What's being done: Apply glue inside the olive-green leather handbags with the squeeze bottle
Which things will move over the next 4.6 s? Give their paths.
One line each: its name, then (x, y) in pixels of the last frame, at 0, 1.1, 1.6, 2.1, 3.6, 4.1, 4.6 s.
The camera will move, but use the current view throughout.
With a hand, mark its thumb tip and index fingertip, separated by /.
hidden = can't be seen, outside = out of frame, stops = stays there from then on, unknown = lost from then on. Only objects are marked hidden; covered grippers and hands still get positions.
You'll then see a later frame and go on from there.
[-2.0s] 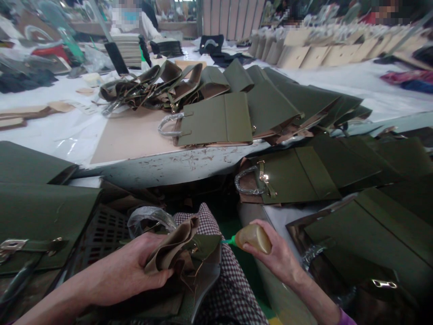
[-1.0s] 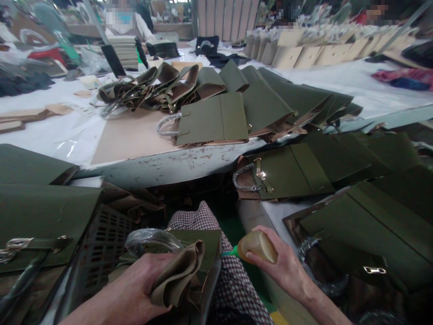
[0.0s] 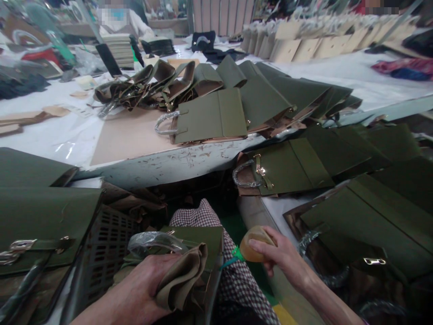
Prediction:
glue squeeze bottle with green nozzle: (256, 246) (266, 278) (262, 260) (260, 252) hidden outside (252, 312)
olive-green leather handbag with wrapped handles: (179, 275) (178, 282) (180, 277) (182, 272) hidden outside outside
left hand: (188, 293)/(191, 295) (176, 299)/(189, 296) (182, 296)/(189, 296) (178, 292)/(185, 292) unknown
right hand: (250, 239)/(252, 237) (261, 274)/(256, 272) (257, 255)/(256, 249) (255, 250)/(259, 237) unknown

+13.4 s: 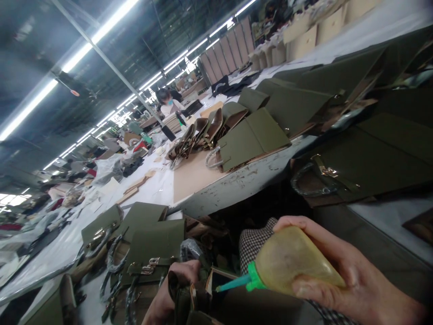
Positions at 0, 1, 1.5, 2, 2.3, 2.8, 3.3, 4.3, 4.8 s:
glue squeeze bottle with green nozzle: (292, 264) hidden hidden (376, 235) (353, 231) (351, 231) (351, 235) (386, 268) (399, 284)
olive-green leather handbag with wrapped handles: hidden hidden (217, 290) (269, 280) (275, 284) (277, 286) (278, 290) (285, 299) (287, 302)

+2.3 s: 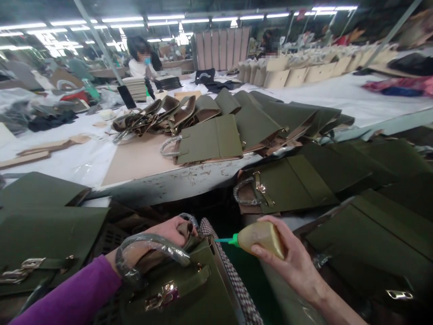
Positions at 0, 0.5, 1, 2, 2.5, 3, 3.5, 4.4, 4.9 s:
glue squeeze bottle with green nozzle: (259, 239) (258, 240) (257, 243) (269, 270) (272, 282) (274, 274) (274, 274) (266, 265) (236, 284)
olive-green leather handbag with wrapped handles: (186, 284) (187, 286) (186, 291) (190, 300) (190, 302) (188, 303) (187, 303) (135, 306) (145, 310)
left hand: (183, 246)/(194, 242) (181, 245)/(194, 241) (183, 246)/(193, 241) (186, 250)/(193, 246) (188, 253)/(195, 249) (184, 256)/(192, 253) (180, 255)/(191, 250) (128, 265)/(141, 257) (147, 262)/(156, 261)
right hand: (255, 243)/(261, 225) (249, 244)/(254, 223) (248, 250)/(254, 225) (257, 279)/(259, 251) (263, 299)/(261, 268) (264, 281)/(264, 253) (268, 293)/(266, 254) (271, 255)/(259, 262) (230, 292)/(232, 263)

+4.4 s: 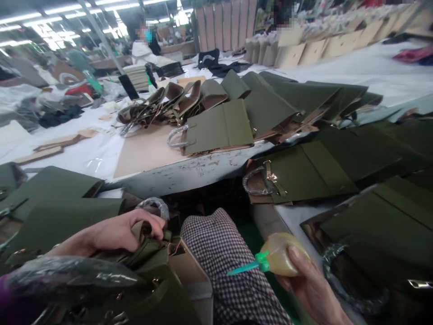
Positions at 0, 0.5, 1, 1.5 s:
glue squeeze bottle with green nozzle: (282, 255) (250, 272) (239, 278) (244, 278)
olive-green leather handbag with wrapped handles: (156, 289) (165, 292) (161, 299) (162, 306)
left hand: (146, 252)/(157, 245) (163, 250)/(172, 249) (156, 257)/(171, 253) (156, 271)/(162, 272)
right hand: (287, 246)/(274, 252) (244, 278)/(245, 252) (234, 288)/(231, 261) (238, 286)/(238, 259)

